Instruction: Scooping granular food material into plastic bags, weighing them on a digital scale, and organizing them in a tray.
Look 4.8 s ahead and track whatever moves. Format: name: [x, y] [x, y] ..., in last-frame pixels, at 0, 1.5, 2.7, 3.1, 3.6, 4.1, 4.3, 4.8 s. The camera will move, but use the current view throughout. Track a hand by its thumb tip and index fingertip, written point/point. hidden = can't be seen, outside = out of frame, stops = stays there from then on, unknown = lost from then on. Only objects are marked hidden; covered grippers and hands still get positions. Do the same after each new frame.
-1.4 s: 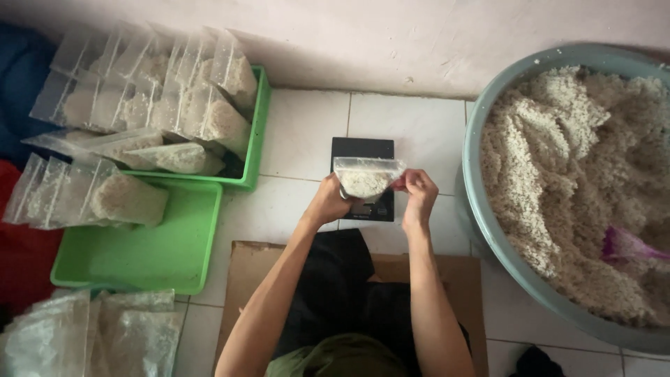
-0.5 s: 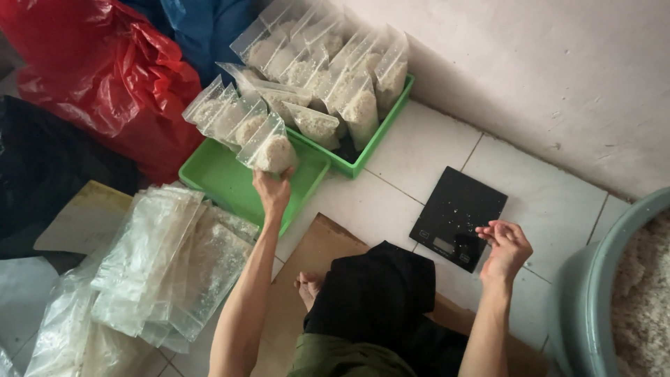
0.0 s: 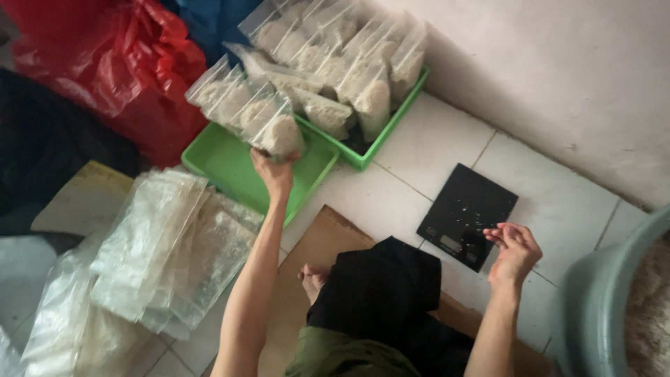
filled clear zip bag of grains: [276, 131] [289, 125] [289, 125] [289, 125] hidden hidden hidden hidden
clear plastic zip bag: hidden hidden [500, 239] [612, 253] outside outside outside outside
left hand: [298, 153]/[265, 145] [138, 269]/[85, 227] [476, 260]/[562, 222] [621, 311]/outside outside outside outside outside
right hand: [511, 224]/[504, 224] [514, 238]/[508, 233] [483, 289]/[550, 218] [536, 306]/[636, 253] outside outside outside outside

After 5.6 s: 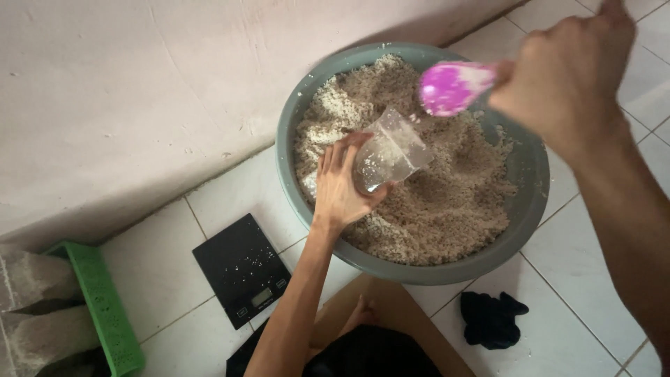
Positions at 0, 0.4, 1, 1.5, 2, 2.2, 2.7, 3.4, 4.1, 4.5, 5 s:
clear plastic zip bag: [388, 153] [389, 151] [387, 152] [388, 156] [385, 150] [383, 151] [384, 149] [379, 151] [380, 156] [381, 151] [373, 149]
pink plastic scoop: [459, 85] [453, 162] [460, 151] [436, 119] [460, 91] [459, 125] [435, 130] [460, 116] [417, 118] [451, 148] [458, 104]
left hand: [392, 186]/[370, 137] [398, 182]/[370, 133] [398, 182]/[371, 135] [397, 182]/[369, 139] [390, 178]/[358, 138] [391, 176]/[350, 137] [395, 181]/[354, 134] [389, 179]/[353, 135] [390, 182]/[355, 137] [392, 181]/[353, 135] [387, 177]/[342, 139]
right hand: [486, 58]/[545, 90] [474, 151]/[495, 158] [488, 142]/[507, 153] [463, 102]/[499, 112] [497, 57]/[535, 90] [485, 101]/[515, 125] [448, 129]/[472, 135] [504, 102]/[516, 117] [471, 92]/[500, 112] [484, 141]/[498, 140] [479, 106]/[496, 113]

